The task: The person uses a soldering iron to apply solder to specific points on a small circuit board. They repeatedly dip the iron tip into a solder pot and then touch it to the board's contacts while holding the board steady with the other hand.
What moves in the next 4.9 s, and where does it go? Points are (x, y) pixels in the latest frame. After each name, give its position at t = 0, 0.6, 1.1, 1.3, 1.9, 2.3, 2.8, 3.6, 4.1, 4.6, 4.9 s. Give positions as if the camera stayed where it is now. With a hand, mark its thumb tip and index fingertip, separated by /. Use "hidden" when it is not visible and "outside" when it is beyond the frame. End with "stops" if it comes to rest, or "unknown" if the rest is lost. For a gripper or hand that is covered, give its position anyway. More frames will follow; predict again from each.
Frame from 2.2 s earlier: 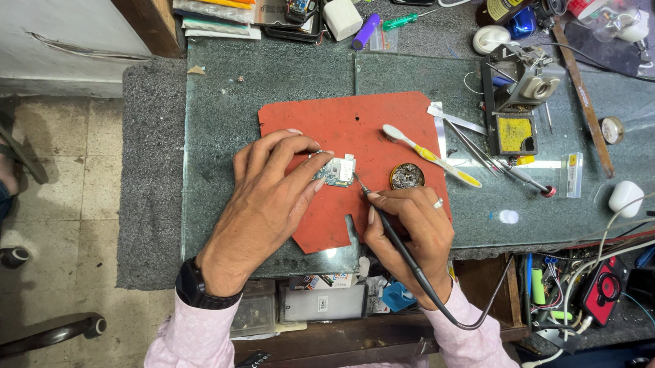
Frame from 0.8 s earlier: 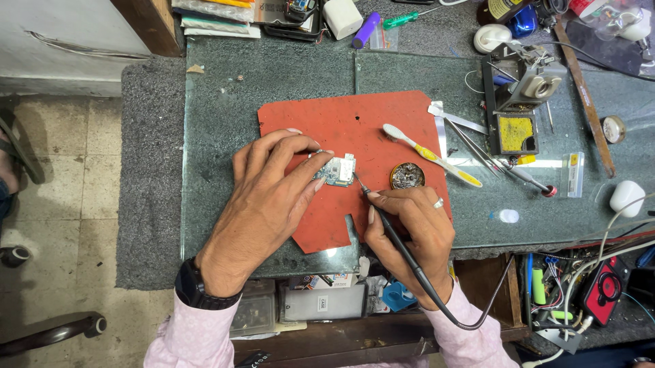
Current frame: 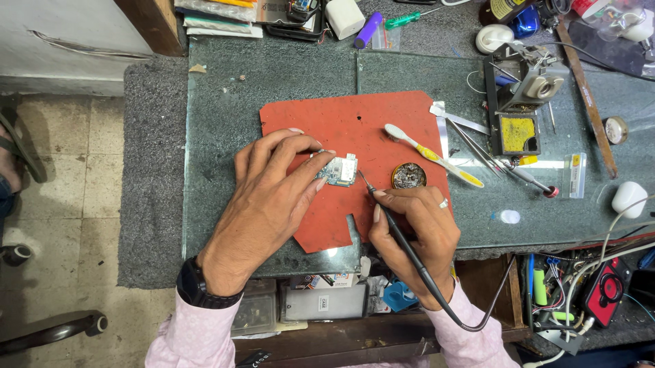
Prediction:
left hand: (321, 187)/(330, 157) (322, 187)/(330, 158) (322, 189)/(331, 158) (322, 188)/(331, 157) (321, 188)/(330, 156) (321, 189)/(330, 158) (322, 189)/(330, 158) (339, 200)/(309, 138) (331, 192)/(324, 139) (326, 192)/(332, 145) (325, 193)/(333, 149)
right hand: (378, 209)/(382, 198) (374, 206)/(379, 196) (374, 207)/(379, 196) (376, 206)/(380, 196) (375, 208)/(379, 196) (375, 208)/(378, 196) (374, 208)/(378, 197) (381, 216)/(381, 201) (372, 217)/(373, 203) (367, 218)/(370, 207) (364, 218)/(368, 206)

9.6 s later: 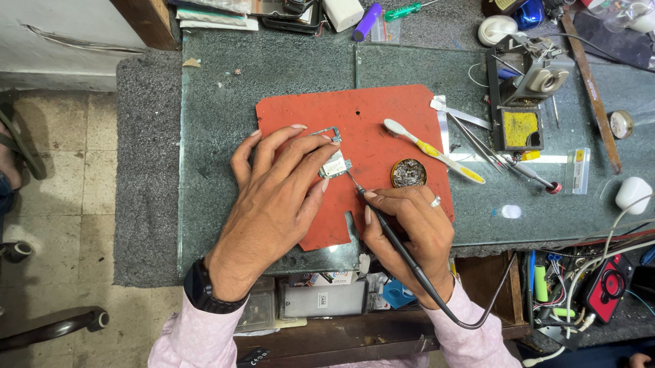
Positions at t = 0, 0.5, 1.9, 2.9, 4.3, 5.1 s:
black soldering iron: (400, 246) (400, 247) (401, 247) (401, 247) (401, 246) (476, 246)
left hand: (323, 186)/(334, 149) (323, 186)/(333, 148) (324, 186)/(334, 148) (324, 184)/(334, 147) (323, 185)/(333, 147) (340, 198)/(330, 133)
right hand: (369, 209)/(373, 200) (369, 209)/(374, 200) (369, 211)/(374, 201) (368, 209)/(373, 200) (368, 210)/(372, 198) (448, 197)/(448, 190)

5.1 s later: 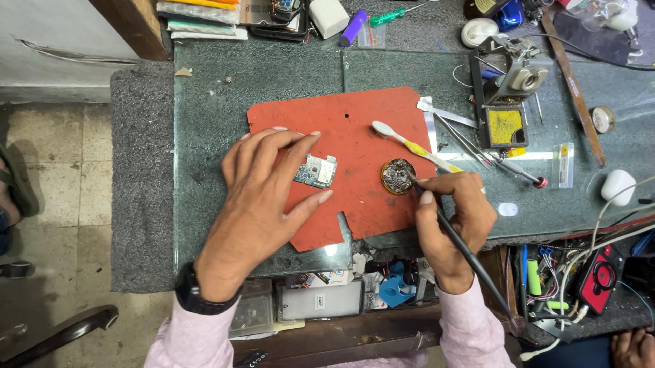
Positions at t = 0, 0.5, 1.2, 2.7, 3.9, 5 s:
black soldering iron: (457, 240) (457, 242) (426, 245) (419, 252) (357, 243) (355, 246)
small circuit board: (315, 171) (313, 170) (313, 172) (307, 181) (307, 169) (307, 169)
left hand: (324, 199)/(311, 137) (305, 187)/(306, 139) (309, 193)/(309, 137) (299, 207)/(305, 144) (296, 191)/(299, 136) (296, 191)/(301, 138)
right hand: (429, 195)/(429, 188) (427, 192)/(426, 184) (403, 199)/(399, 189) (389, 204)/(392, 192) (329, 213)/(328, 196) (326, 214)/(327, 200)

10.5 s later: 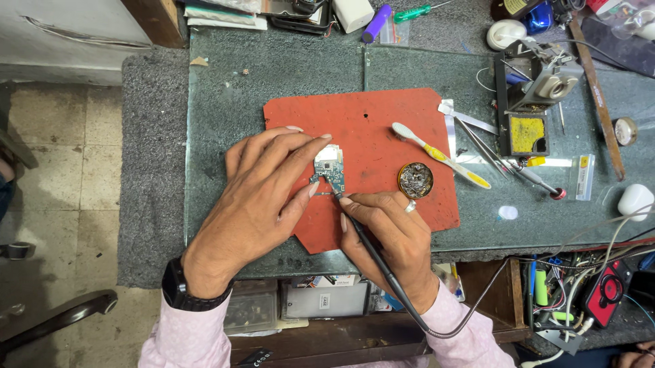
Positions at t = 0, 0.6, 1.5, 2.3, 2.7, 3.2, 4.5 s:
black soldering iron: (372, 252) (375, 248) (374, 247) (375, 249) (390, 247) (462, 254) (491, 256)
left hand: (311, 190)/(325, 139) (311, 187)/(324, 135) (311, 188)/(324, 134) (311, 189)/(323, 135) (317, 200)/(324, 137) (324, 197)/(330, 140) (433, 201)/(421, 150)
right hand: (346, 217)/(348, 204) (347, 212)/(349, 199) (347, 211)/(348, 196) (349, 213)/(350, 200) (366, 213)/(370, 199) (441, 206)/(447, 197) (483, 211)/(483, 193)

